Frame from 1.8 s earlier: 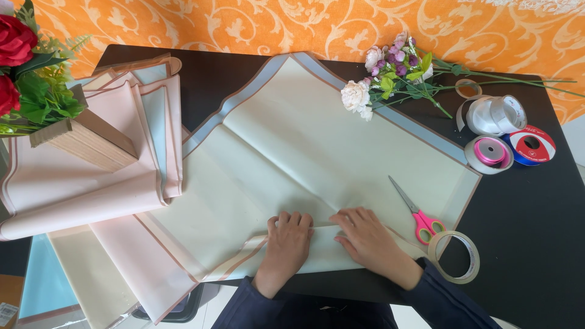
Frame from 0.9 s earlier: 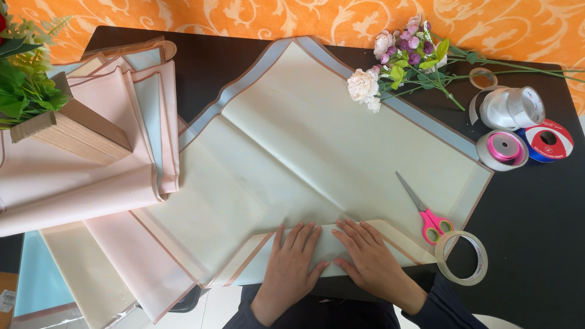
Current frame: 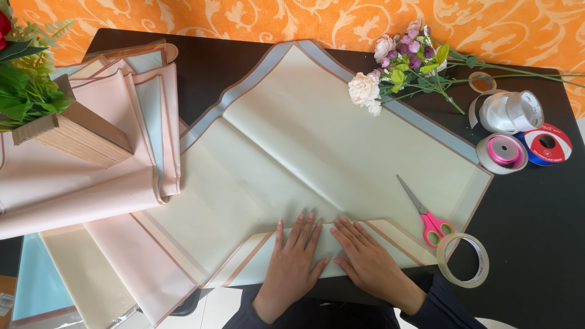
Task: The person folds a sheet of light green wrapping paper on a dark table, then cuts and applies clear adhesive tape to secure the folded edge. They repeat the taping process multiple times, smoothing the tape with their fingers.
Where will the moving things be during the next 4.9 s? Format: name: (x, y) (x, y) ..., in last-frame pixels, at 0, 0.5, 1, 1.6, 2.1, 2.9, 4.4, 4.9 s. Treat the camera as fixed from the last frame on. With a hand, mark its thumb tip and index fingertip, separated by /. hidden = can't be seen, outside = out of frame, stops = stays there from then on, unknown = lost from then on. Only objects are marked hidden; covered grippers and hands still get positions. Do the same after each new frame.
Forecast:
right hand: (335, 259)/(330, 230) (334, 252)/(333, 222) (335, 255)/(333, 224) (347, 234)/(338, 223) (321, 220)/(319, 219) (321, 223)/(320, 222) (320, 220)/(318, 222) (322, 216)/(322, 217)

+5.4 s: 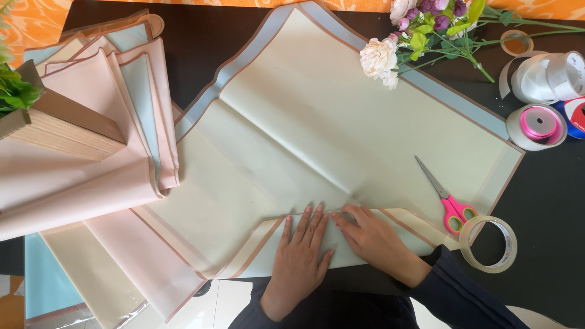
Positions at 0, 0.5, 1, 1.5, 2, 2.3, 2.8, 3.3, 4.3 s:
right hand: (341, 227)/(333, 216) (345, 228)/(342, 225) (346, 219)/(332, 206) (343, 219)/(329, 205) (349, 228)/(342, 216) (341, 232)/(336, 216) (342, 229)/(338, 220) (332, 206)/(336, 208) (334, 205)/(336, 209)

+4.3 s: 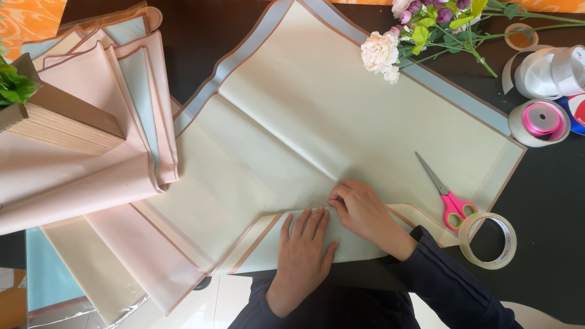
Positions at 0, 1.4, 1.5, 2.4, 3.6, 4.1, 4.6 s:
small piece of clear tape: hidden (336, 209) (336, 208) (344, 234) (339, 242) (346, 238) (337, 234)
left hand: (335, 242)/(326, 212) (335, 242)/(325, 211) (335, 242)/(325, 211) (339, 239)/(339, 232) (337, 244)/(323, 235) (333, 246)/(324, 229) (331, 242)/(322, 224)
right hand: (334, 200)/(336, 205) (342, 205)/(344, 214) (344, 205)/(345, 214) (346, 226)/(348, 232) (345, 246)/(340, 242) (353, 233)/(353, 242) (342, 239)/(338, 229)

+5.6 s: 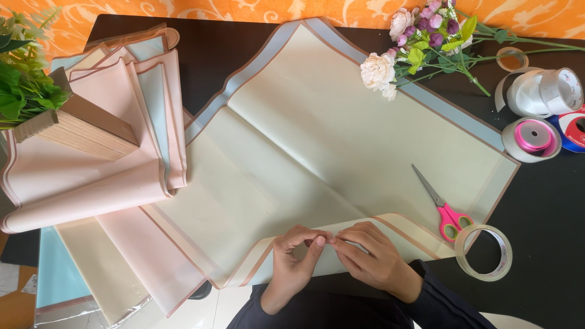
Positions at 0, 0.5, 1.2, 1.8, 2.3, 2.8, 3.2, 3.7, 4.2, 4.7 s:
thin roll of clear tape: (484, 252) (484, 252) (484, 252) (484, 252) (484, 252) (484, 252) (492, 250) (487, 252) (481, 253) (530, 252)
small piece of clear tape: (330, 240) (329, 244) (329, 244) (333, 241) (371, 255) (504, 259) (526, 252) (518, 252) (511, 240) (511, 240)
left hand: (325, 236)/(332, 242) (326, 239)/(328, 246) (327, 238)/(327, 250) (332, 240)/(334, 247) (374, 252)/(370, 263) (513, 259)/(506, 254) (517, 259)/(525, 248) (510, 253)/(514, 242) (494, 238)/(501, 233) (540, 246)/(545, 231)
right hand: (338, 242)/(333, 242) (334, 246)/(331, 247) (337, 243)/(334, 245) (339, 243)/(337, 244) (377, 256)/(376, 255) (507, 261)/(511, 259) (539, 256)/(541, 256) (540, 259)/(538, 252) (541, 258)/(539, 249) (550, 268)/(562, 261)

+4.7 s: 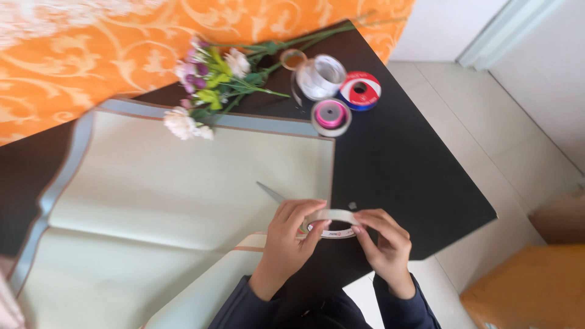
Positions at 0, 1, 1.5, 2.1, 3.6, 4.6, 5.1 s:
thin roll of clear tape: (333, 224) (168, 277) (170, 273) (174, 272) stops
left hand: (326, 220)/(324, 206) (167, 285)/(154, 278) (156, 285)/(154, 279) (158, 283)/(160, 275) (164, 275)/(163, 267) stops
right hand: (353, 228)/(355, 218) (192, 260)/(170, 278) (195, 271)/(192, 271) (191, 267)/(182, 276) (190, 270)/(186, 270) stops

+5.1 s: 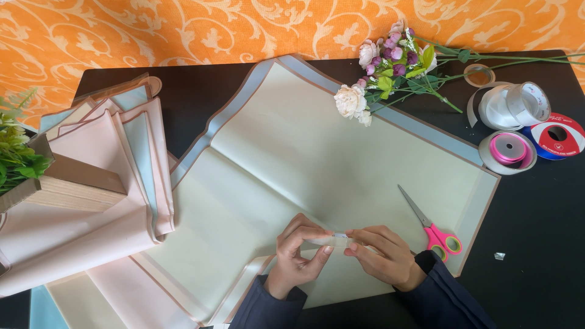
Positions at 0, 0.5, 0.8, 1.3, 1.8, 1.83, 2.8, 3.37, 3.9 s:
thin roll of clear tape: (332, 242) (331, 238) (336, 226) (333, 215) (342, 231) (341, 231) (348, 261) (348, 265) (348, 267)
left hand: (331, 244)/(329, 236) (335, 243)/(330, 236) (336, 238)/(329, 231) (353, 244)/(339, 238) (354, 253)/(340, 211) (355, 255)/(341, 211) (365, 268)/(365, 234) (360, 262)/(361, 226) (362, 266)/(363, 226)
right hand: (342, 246)/(350, 244) (350, 238)/(347, 239) (356, 233)/(358, 222) (356, 225)/(357, 221) (367, 231)/(360, 224) (365, 231)/(359, 225) (372, 228)/(370, 228) (372, 223)/(369, 224) (363, 220)/(362, 222)

